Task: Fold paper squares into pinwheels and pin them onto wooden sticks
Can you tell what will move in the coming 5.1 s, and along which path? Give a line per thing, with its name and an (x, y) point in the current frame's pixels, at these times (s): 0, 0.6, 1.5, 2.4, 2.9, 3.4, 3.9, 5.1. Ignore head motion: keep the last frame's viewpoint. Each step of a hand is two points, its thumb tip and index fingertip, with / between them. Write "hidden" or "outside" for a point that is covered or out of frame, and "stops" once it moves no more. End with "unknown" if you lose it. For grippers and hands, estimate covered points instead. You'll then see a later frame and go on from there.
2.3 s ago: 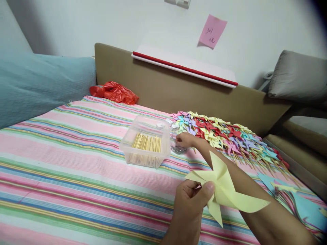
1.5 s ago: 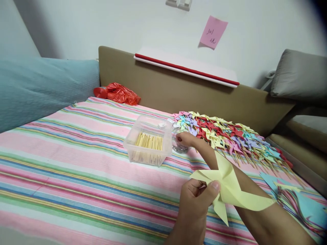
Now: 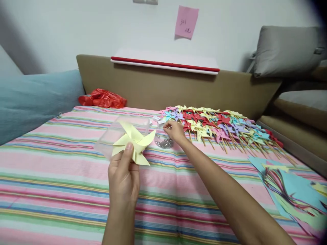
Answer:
yellow paper pinwheel: (133, 142) (173, 148) (183, 153) (208, 165) (209, 165) (211, 166) (214, 168) (214, 173)
small metal pin: (163, 127) (211, 168) (210, 172) (207, 175) (209, 173) (209, 173) hidden hidden
left hand: (132, 142)/(132, 139) (173, 148)/(170, 149) (184, 154)/(180, 154) (207, 169)/(205, 163) (208, 170)/(206, 164) (211, 172)/(209, 168) (211, 174)/(210, 168) (208, 175)/(208, 172)
right hand: (161, 124)/(163, 126) (213, 168)/(213, 169) (214, 174)/(208, 171) (211, 176)/(210, 176) (212, 175)/(212, 174) (213, 176)/(212, 175) (214, 174)/(218, 169) (215, 175)/(212, 171)

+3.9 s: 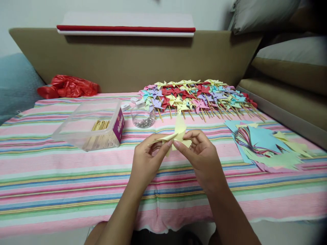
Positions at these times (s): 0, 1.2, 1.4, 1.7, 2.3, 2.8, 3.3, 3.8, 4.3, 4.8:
yellow paper pinwheel: (176, 136) (176, 141) (175, 143) (175, 145) (172, 147) (183, 139) (175, 133) (178, 133) (202, 148) (214, 153)
wooden stick: hidden hidden hidden hidden hidden hidden hidden hidden (168, 127) (189, 133)
left hand: (173, 143)/(173, 137) (171, 144)/(171, 141) (170, 145)/(172, 142) (170, 146)/(171, 144) (170, 149)/(174, 145) (160, 143)/(158, 133) (111, 120)/(107, 120) (108, 107)/(104, 106) (168, 143)/(170, 142) (182, 151)/(191, 145)
right hand: (176, 142)/(182, 137) (176, 143)/(176, 140) (176, 144)/(177, 141) (176, 146)/(177, 143) (176, 146)/(175, 144) (182, 140)/(181, 136) (176, 134)/(175, 131) (178, 134)/(177, 131) (201, 138)/(197, 140) (220, 144)/(222, 141)

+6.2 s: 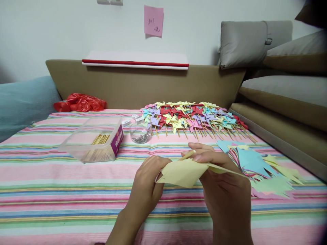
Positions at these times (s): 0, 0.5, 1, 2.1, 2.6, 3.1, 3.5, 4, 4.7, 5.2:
yellow paper pinwheel: (190, 171) (197, 181) (191, 168) (150, 131) (235, 94) (225, 105) hidden hidden hidden hidden
wooden stick: (183, 158) (179, 168) (177, 164) (164, 146) (244, 104) hidden hidden hidden hidden hidden
light blue paper square: (252, 161) (252, 161) (252, 161) (252, 161) (252, 161) (252, 161) (252, 161) (251, 157) (258, 153) (252, 156)
left hand: (165, 170)/(175, 168) (166, 171)/(173, 173) (162, 171)/(173, 171) (164, 147)/(163, 148) unknown
right hand: (194, 163)/(195, 163) (199, 169)/(200, 169) (193, 162)/(201, 159) (173, 154)/(169, 164) (241, 111)/(243, 111) (244, 129)/(246, 128) (251, 166)/(246, 158) (255, 161)/(252, 162) (263, 147)/(264, 149) (249, 163)/(245, 148)

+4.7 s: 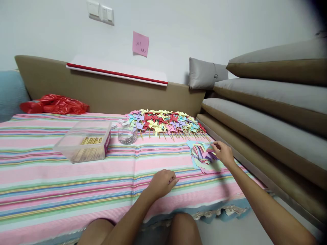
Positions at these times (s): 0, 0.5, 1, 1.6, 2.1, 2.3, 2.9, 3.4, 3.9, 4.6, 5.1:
light blue paper square: (208, 148) (206, 150) (206, 150) (211, 146) (224, 143) (232, 141) (146, 154) (132, 144) (144, 142) (145, 145) (146, 157)
left hand: (178, 180)/(174, 183) (178, 181)/(175, 183) (198, 188)/(198, 175) (202, 161)/(206, 158) (212, 162)/(209, 157) (204, 147)/(203, 143) (142, 153)/(143, 150) (129, 142)/(130, 141) (144, 144)/(143, 141) (145, 147)/(142, 144) (143, 155)/(142, 147)
right hand: (210, 144)/(212, 145) (205, 155)/(203, 146) (208, 152)/(207, 144) (216, 146)/(215, 141) unknown

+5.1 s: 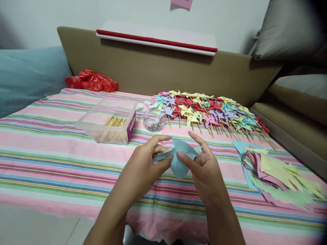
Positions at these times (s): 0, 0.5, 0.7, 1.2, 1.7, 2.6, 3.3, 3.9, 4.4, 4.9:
light blue paper square: (179, 156) (185, 141) (184, 142) (166, 134) (169, 134) (174, 137) (182, 152) (189, 142) (176, 140) (165, 137)
left hand: (176, 154)/(174, 139) (184, 146)/(177, 148) (183, 144)/(175, 150) (167, 135)/(162, 141) (172, 138)/(166, 142) (175, 143)/(171, 150) (173, 152)/(171, 157) (185, 146)/(179, 144) (174, 138)/(171, 145) (165, 136)/(161, 142)
right hand: (180, 151)/(190, 132) (189, 141)/(185, 137) (188, 141)/(185, 134) (179, 153)/(184, 136) (178, 148)/(176, 150) (177, 147)/(181, 149) (177, 152)/(175, 152) (185, 142)/(182, 142) (189, 142)/(190, 132) (170, 155)/(167, 154)

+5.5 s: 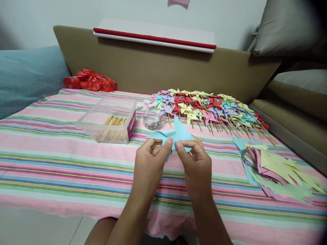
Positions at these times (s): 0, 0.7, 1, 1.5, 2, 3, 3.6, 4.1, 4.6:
light blue paper square: (174, 137) (176, 139) (173, 143) (176, 145) (181, 136) (166, 135) (173, 136) (174, 136) (72, 118)
left hand: (175, 139)/(166, 151) (174, 140)/(167, 151) (170, 145)/(165, 154) (172, 144)/(169, 147) (184, 142)/(180, 145) (169, 136)/(167, 144) (177, 140)/(170, 149) (176, 139)/(169, 151) (75, 117)/(71, 118)
right hand: (177, 143)/(178, 145) (176, 144)/(186, 140) (174, 146)/(179, 137) (175, 145)/(173, 141) (183, 139)/(179, 139) (177, 145)/(175, 148) (177, 143)/(178, 147) (175, 143)/(176, 148) (173, 124)/(171, 127)

